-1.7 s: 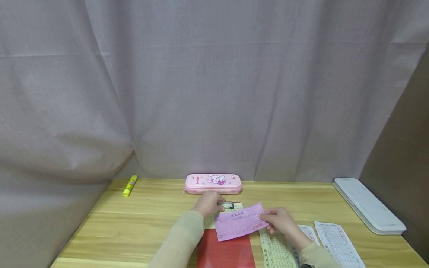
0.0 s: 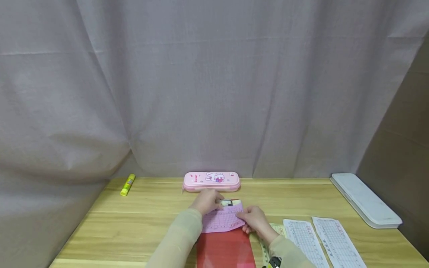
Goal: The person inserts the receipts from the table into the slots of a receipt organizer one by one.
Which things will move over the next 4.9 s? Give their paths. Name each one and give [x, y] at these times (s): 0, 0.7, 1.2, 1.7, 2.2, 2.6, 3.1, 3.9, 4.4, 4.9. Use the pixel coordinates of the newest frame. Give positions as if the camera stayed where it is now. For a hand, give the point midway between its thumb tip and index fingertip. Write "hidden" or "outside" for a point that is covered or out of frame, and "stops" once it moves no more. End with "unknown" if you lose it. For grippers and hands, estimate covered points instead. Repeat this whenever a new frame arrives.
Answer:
yellow receipt: [276, 234] [276, 234] [276, 234] [276, 234] [276, 234] [276, 234] [276, 234] [276, 234] [279, 255] [280, 253]
right hand: [245, 216] [243, 216] [243, 214] [243, 215] [244, 215] [252, 211] [263, 213] [276, 224] stops

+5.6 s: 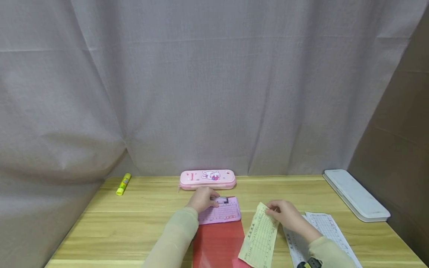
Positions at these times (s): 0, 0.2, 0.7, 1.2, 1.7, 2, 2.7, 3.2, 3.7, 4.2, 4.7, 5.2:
yellow receipt: [260, 236] [256, 233] [245, 222] [235, 220] [229, 217] [224, 218] [218, 217] [218, 219] [219, 218] [219, 212] stops
right hand: [271, 210] [272, 209] [269, 208] [260, 208] [254, 209] [249, 210] [242, 211] stops

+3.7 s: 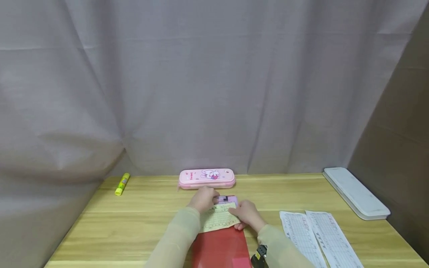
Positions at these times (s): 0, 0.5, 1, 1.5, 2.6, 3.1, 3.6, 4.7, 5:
white receipt: [302, 237] [302, 237] [302, 237] [302, 237] [302, 237] [302, 237] [302, 237] [295, 241] [286, 239]
right hand: [239, 211] [239, 208] [239, 208] [239, 209] [257, 211] [279, 211] [298, 216] stops

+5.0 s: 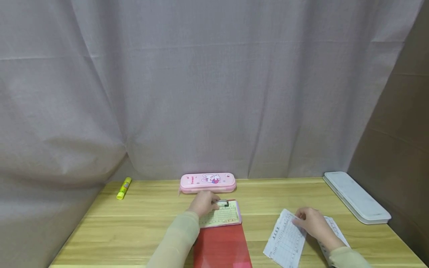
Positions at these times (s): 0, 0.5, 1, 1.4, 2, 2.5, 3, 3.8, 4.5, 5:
white receipt: [286, 239] [279, 235] [267, 225] [259, 224] [245, 220] [237, 219] [230, 219] [220, 221] stops
right hand: [300, 218] [300, 218] [291, 214] [284, 213] [270, 212] [263, 213] [256, 213] [245, 215] [242, 215] [241, 215]

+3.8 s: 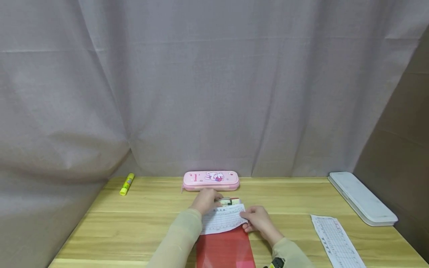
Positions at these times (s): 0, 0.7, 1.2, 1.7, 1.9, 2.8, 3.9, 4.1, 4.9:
right hand: [248, 214] [245, 214] [244, 214] [244, 212] [243, 212] [244, 213] [262, 214] [271, 213] [309, 217]

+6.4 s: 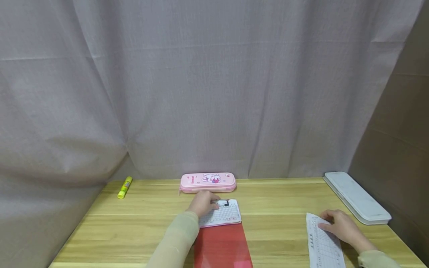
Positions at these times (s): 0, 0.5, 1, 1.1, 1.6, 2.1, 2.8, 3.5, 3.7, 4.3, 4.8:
white receipt: [324, 243] [304, 235] [294, 224] [292, 222] [274, 215] [256, 214] [231, 220] [220, 219] [219, 219] [220, 220] [220, 214]
right hand: [325, 220] [327, 224] [319, 219] [316, 218] [299, 212] [280, 211] [255, 217] [242, 217] stops

